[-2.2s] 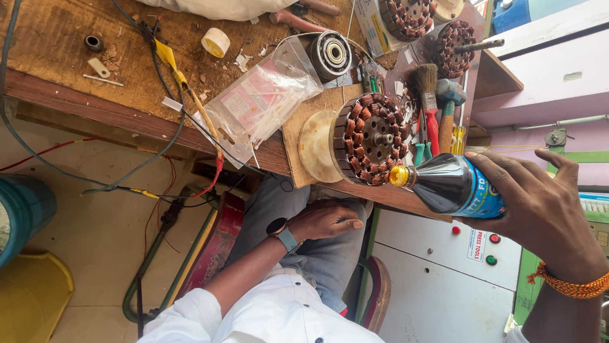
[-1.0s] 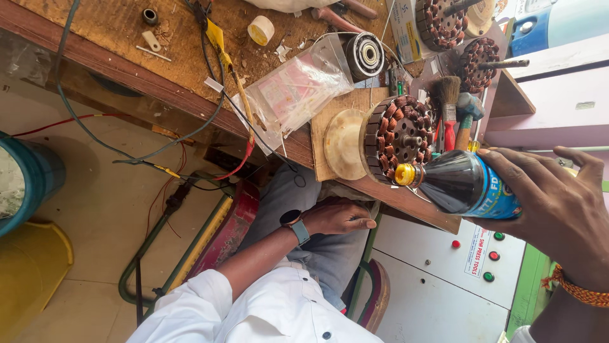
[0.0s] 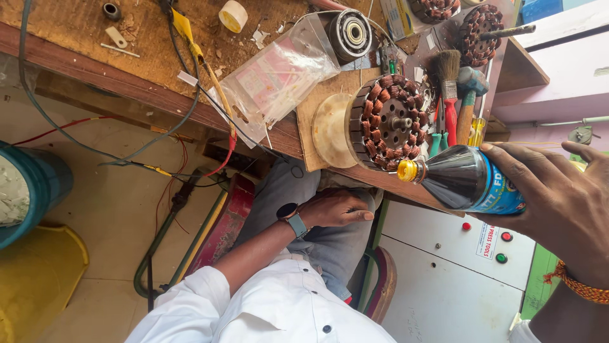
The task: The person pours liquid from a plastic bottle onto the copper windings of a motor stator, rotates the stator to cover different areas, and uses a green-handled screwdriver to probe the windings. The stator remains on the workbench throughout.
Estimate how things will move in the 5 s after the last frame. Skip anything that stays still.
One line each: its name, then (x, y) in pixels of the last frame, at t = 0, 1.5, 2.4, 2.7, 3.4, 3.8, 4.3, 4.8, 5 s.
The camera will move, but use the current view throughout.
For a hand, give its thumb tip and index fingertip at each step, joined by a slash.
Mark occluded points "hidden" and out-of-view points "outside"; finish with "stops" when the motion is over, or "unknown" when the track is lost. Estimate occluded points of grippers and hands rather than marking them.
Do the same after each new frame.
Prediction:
plastic bottle with blue label and yellow cap: (473, 179) (484, 142) (486, 108) (486, 97) (477, 79) (467, 72) (464, 79) (464, 93) (463, 101)
left hand: (374, 218)/(354, 218) (367, 218)/(360, 214) (367, 216)/(359, 212) (367, 215)/(360, 211) (371, 214)/(363, 212) stops
right hand: (477, 218)/(489, 147) (481, 180)/(507, 114) (486, 150)/(507, 75) (486, 141)/(506, 66) (482, 123)/(496, 39) (477, 119)/(482, 28) (481, 122)/(481, 30) (487, 136)/(477, 45) (483, 148)/(475, 55)

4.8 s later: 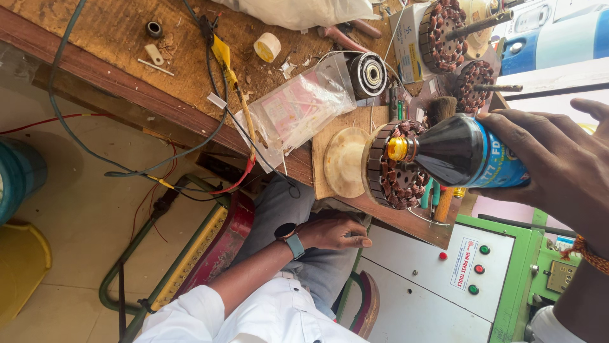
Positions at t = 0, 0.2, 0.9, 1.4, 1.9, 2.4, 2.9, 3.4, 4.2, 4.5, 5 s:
plastic bottle with blue label and yellow cap: (470, 152) (468, 159) (462, 190) (464, 203) (467, 199) (468, 194) (467, 212) (469, 200) (476, 181) (475, 177) (475, 163)
right hand: (486, 192)/(487, 113) (482, 203)/(485, 122) (479, 238)/(478, 157) (475, 246)/(478, 169) (480, 239)/(482, 163) (478, 240)/(483, 159) (481, 258)/(483, 177) (481, 252)/(486, 166) (486, 230)/(490, 146) (487, 226)/(487, 141) (490, 210)/(488, 124)

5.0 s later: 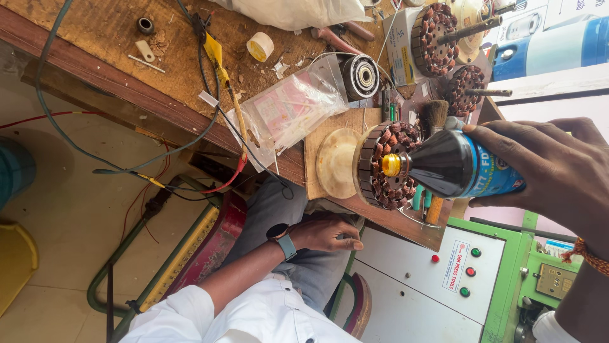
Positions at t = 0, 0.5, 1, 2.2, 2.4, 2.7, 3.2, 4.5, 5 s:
plastic bottle with blue label and yellow cap: (462, 165) (464, 147) (474, 143) (466, 155) (465, 164) (465, 171) (462, 190) (467, 177) (453, 155)
right hand: (476, 211)/(473, 126) (479, 194)/(478, 110) (483, 188)/(487, 107) (480, 204)/(477, 119) (480, 208)/(476, 128) (479, 219)/(473, 134) (476, 240)/(470, 154) (470, 223)/(489, 150) (459, 200)/(472, 124)

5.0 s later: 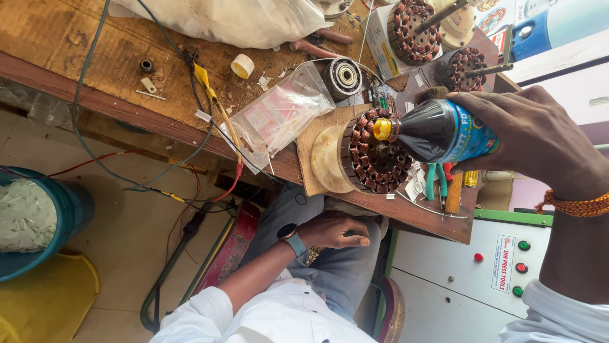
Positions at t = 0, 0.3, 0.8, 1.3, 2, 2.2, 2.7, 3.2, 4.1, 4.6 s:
plastic bottle with blue label and yellow cap: (447, 131) (446, 128) (456, 125) (461, 166) (522, 247) (503, 230) (472, 215) stops
green-handled screwdriver: (383, 103) (383, 103) (383, 103) (383, 103) (383, 103) (383, 103) (383, 103) (377, 112) (398, 150) (397, 151)
left hand: (368, 245)/(362, 241) (368, 245)/(362, 241) (369, 244)/(362, 238) (365, 246)/(360, 239) (344, 254)/(332, 252) (342, 258)/(332, 254) (359, 271)/(346, 264) (337, 255)/(333, 252) (334, 176)/(308, 136) (356, 194)/(311, 135)
right hand: (458, 175)/(452, 95) (460, 171)/(451, 92) (469, 166)/(465, 87) (464, 197)/(472, 136) (502, 257)/(559, 270) (486, 238)/(534, 252) (468, 211)/(467, 203) (373, 126)/(382, 92) (398, 158)/(408, 144) (395, 159)/(408, 144)

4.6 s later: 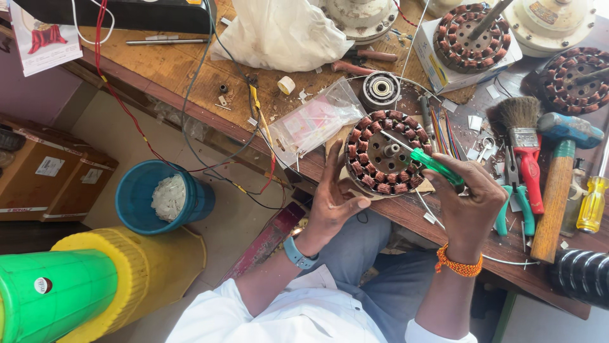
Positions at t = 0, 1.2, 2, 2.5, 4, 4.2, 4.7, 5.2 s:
green-handled screwdriver: (425, 160) (414, 149) (430, 155) (426, 147) (420, 150) (418, 132) (419, 152) (411, 142)
left hand: (368, 200)/(335, 141) (378, 193)/(338, 127) (354, 169)/(335, 132) (358, 178)/(335, 130) (349, 178)/(336, 132) (349, 180)/(335, 134) (347, 180)/(337, 135) (347, 183)/(339, 138)
right hand: (424, 170)/(440, 153) (420, 157)/(433, 141) (430, 165)/(447, 152) (427, 153)/(439, 141) (415, 156)/(430, 141) (414, 140)/(431, 128) (417, 163)/(435, 150) (409, 149)/(425, 137)

